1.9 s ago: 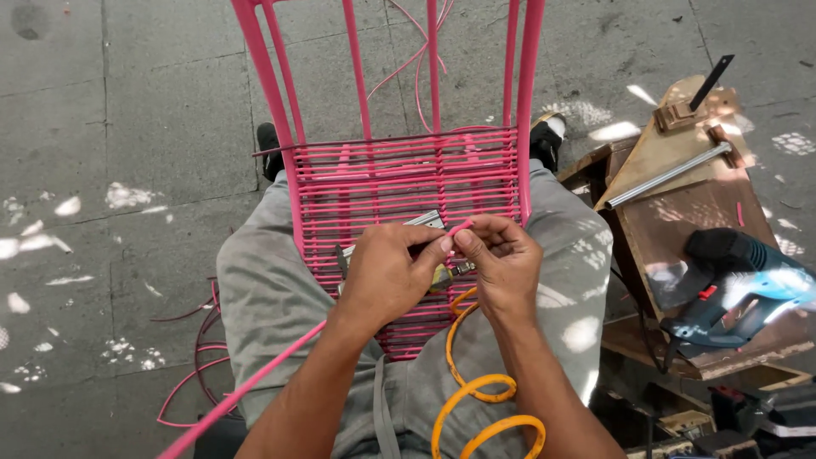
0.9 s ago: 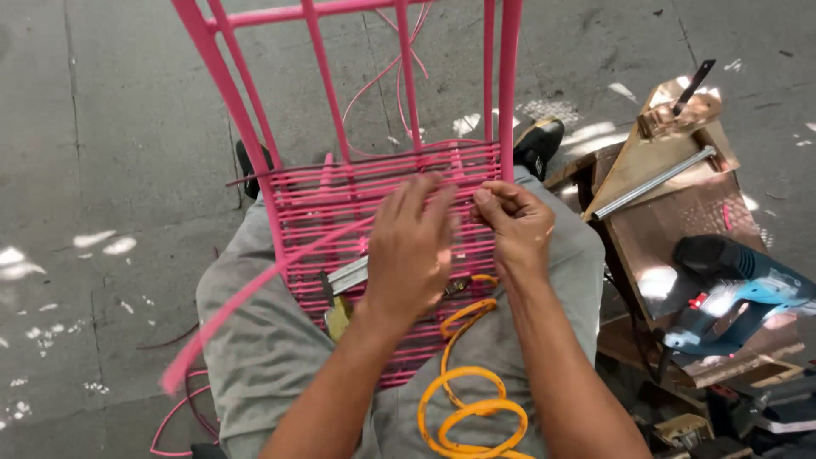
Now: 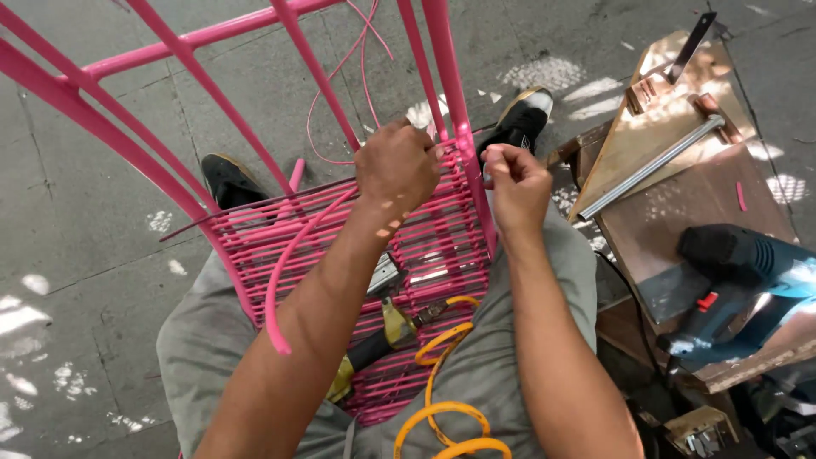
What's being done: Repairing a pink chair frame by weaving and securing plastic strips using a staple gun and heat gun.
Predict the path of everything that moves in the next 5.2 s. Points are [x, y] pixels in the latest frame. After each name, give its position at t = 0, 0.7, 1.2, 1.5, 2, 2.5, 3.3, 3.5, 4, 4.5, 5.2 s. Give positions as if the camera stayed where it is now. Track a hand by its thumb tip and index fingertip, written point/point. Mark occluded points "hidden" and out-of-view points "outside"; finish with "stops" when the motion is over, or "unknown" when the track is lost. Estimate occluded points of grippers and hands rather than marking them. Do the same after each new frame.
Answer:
pink woven chair frame: [338, 210] [338, 201] [338, 207] [340, 209] [336, 203] [336, 197] [328, 191] [332, 191] [339, 193] [333, 195] [314, 199]
pink plastic strip: [291, 249] [287, 250] [309, 241] [308, 244] [279, 243] [281, 249] [278, 220] [309, 210] [314, 198] [302, 210] [325, 284]
left hand: [439, 151]/[429, 150] [449, 146]/[435, 148] [449, 146]/[436, 148] [449, 149]/[436, 150] [433, 150]/[422, 153] [428, 149]/[414, 163] [398, 135]/[406, 137] [400, 124]/[405, 131] [430, 112]/[418, 123] [416, 120]/[409, 127] [520, 194]/[516, 187]
right hand: [493, 151]/[491, 148] [460, 137]/[471, 130] [362, 351]/[339, 329] [334, 369]/[313, 347] [410, 349]/[407, 318] [322, 351]/[308, 336] [670, 380]/[650, 353] outside outside outside outside

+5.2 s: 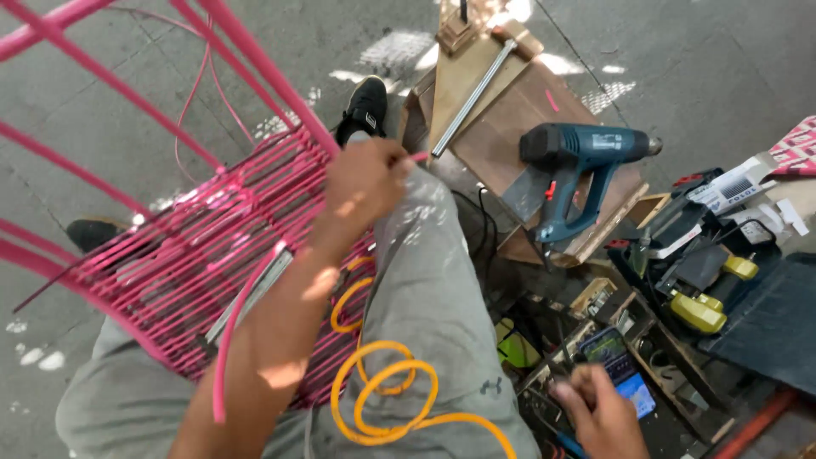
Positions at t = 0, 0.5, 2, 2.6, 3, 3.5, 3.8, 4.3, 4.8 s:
pink plastic strip: [242, 300] [341, 209] [362, 249] [363, 243] [370, 251] [377, 260] [369, 274] [190, 309] [178, 282]
knife with taped handle: [561, 376] [483, 195] [478, 191] [477, 192] [479, 193] [476, 196] [478, 192] [513, 169] [494, 170]
left hand: [407, 158]/[402, 153] [457, 186]/[439, 182] [450, 188]/[432, 180] [455, 189]/[435, 178] [452, 193]/[440, 185] [453, 196]/[442, 189] [455, 186]/[436, 182] [294, 143]/[291, 144] [297, 129]/[295, 133]
right hand: [560, 387]/[572, 381] [485, 209]/[490, 210] [490, 217]/[494, 215] [489, 221]/[495, 216] [490, 222]/[493, 218] [487, 225]/[492, 217] [490, 218]/[493, 219] [513, 200]/[533, 170] [496, 186]/[513, 149]

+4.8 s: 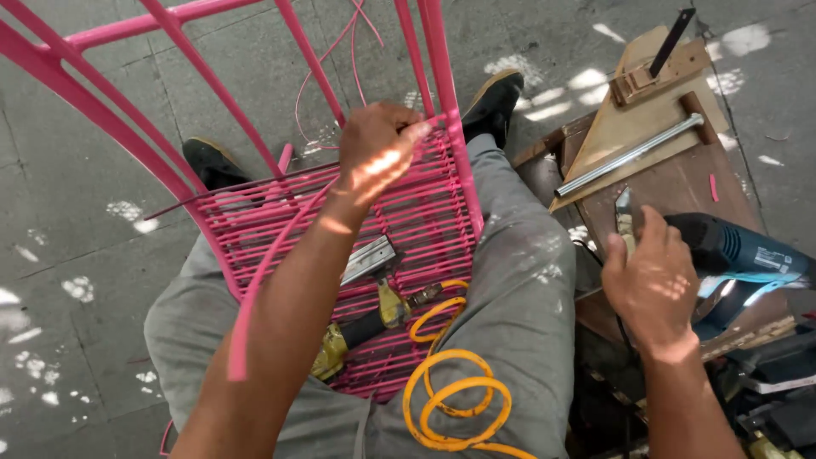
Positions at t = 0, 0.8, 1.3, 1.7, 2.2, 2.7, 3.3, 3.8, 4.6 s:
pink woven chair frame: [325, 191] [341, 184] [346, 181] [353, 173] [347, 177] [354, 171] [350, 170] [346, 174] [337, 183]
pink plastic strip: [278, 242] [266, 237] [290, 256] [305, 258] [292, 253] [297, 255] [284, 245] [291, 241] [314, 229]
yellow pneumatic staple gun: [361, 312] [361, 312] [361, 312] [361, 312] [361, 312] [361, 312] [361, 312] [361, 312] [384, 293]
knife with taped handle: [625, 227] [642, 223] stops
left hand: [429, 126]/[423, 129] [438, 134]/[426, 140] [429, 139]/[426, 138] [446, 116]/[435, 121] [442, 115]/[433, 126] [441, 125]/[437, 125] [433, 118]/[428, 129] [433, 117]/[431, 122] [429, 116]/[433, 115]
right hand: [609, 238]/[642, 206] [448, 119]/[460, 110] [448, 117]/[463, 108] [493, 114]/[483, 108] [485, 117]/[478, 110] [464, 108]/[473, 103] [464, 107]/[471, 105] [458, 107]/[467, 105] [352, 335]/[343, 306]

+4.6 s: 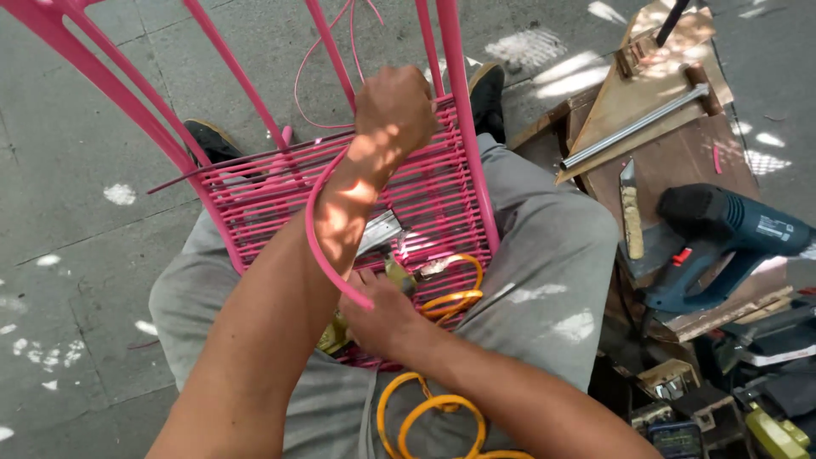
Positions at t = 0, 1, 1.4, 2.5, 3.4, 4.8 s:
pink plastic strip: [310, 217] [318, 225] [316, 228] [291, 222] [326, 237] [342, 233]
yellow pneumatic staple gun: [376, 274] [525, 131] [528, 136] [485, 158] [462, 146] [476, 140]
orange coiled air hose: [431, 405] [508, 374] [489, 369] [479, 376] [471, 370] [477, 368]
right hand: [349, 322]/[340, 293] [503, 171]/[525, 130] [503, 173]/[532, 141] [479, 190]/[479, 180] [462, 176]/[461, 172] [471, 180]/[481, 160]

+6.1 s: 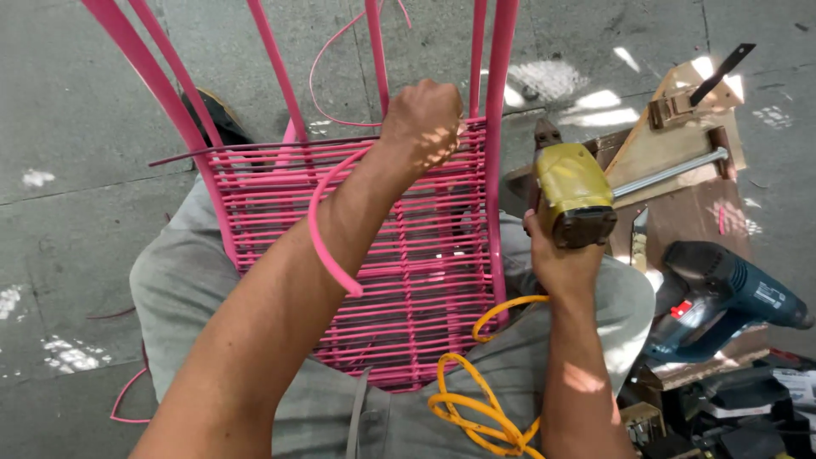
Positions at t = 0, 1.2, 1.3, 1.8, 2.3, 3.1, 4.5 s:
pink plastic strip: [314, 204] [283, 136] [279, 138] [277, 141] [274, 135] [289, 135] [278, 134]
yellow pneumatic staple gun: [570, 191] [556, 189] [552, 190] [540, 189] [542, 188] [449, 188] [452, 198]
orange coiled air hose: [482, 402] [482, 397] [484, 398] [481, 398] [482, 392] [425, 370] [414, 386]
left hand: [460, 119]/[447, 128] [388, 122]/[379, 122] [386, 122]/[378, 118] [378, 119]/[378, 123] [381, 119]/[375, 125] [378, 126]/[377, 123] [364, 130]/[366, 125]
right hand: [526, 215]/[558, 187] [517, 213]/[551, 186] [514, 213]/[536, 189] [504, 209]/[518, 193] [505, 209]/[522, 194] [427, 219]/[431, 205] [414, 222]/[425, 221]

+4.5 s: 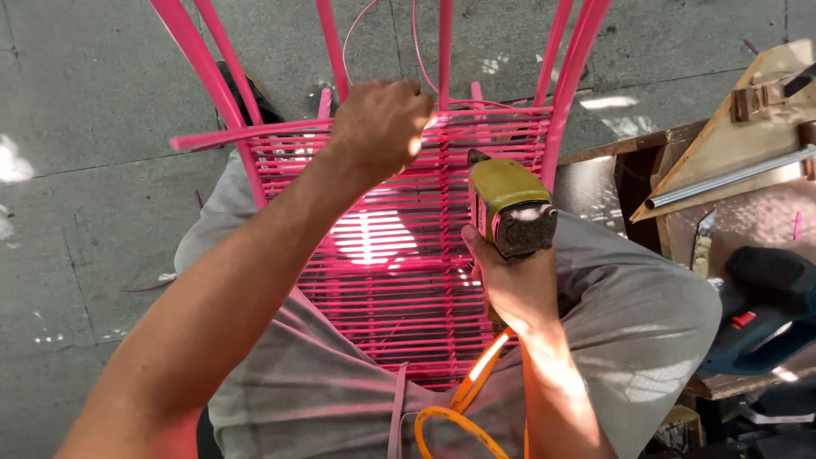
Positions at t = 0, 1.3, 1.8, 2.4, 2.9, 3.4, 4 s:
pink woven chair frame: [402, 172] [393, 176] [385, 182] [383, 178] [381, 179] [388, 178] [403, 180]
pink plastic strip: [319, 124] [338, 139] [340, 143] [341, 141] stops
yellow pneumatic staple gun: [510, 208] [519, 207] [527, 197] [525, 190] [524, 190] [524, 182] [510, 219]
orange coiled air hose: [462, 408] [480, 399] [478, 390] [476, 389] [474, 389] [471, 403] [473, 424]
left hand: [412, 122]/[414, 117] [420, 125]/[419, 118] [425, 111]/[421, 117] [421, 123]/[422, 119] [424, 117]/[424, 115] [426, 113]/[426, 109] [425, 123]/[420, 122]
right hand: [466, 232]/[478, 230] [466, 222]/[472, 227] [463, 215]/[470, 199] [460, 211]/[466, 195] [454, 208]/[462, 187] [463, 206]/[468, 208] [464, 249]/[473, 237]

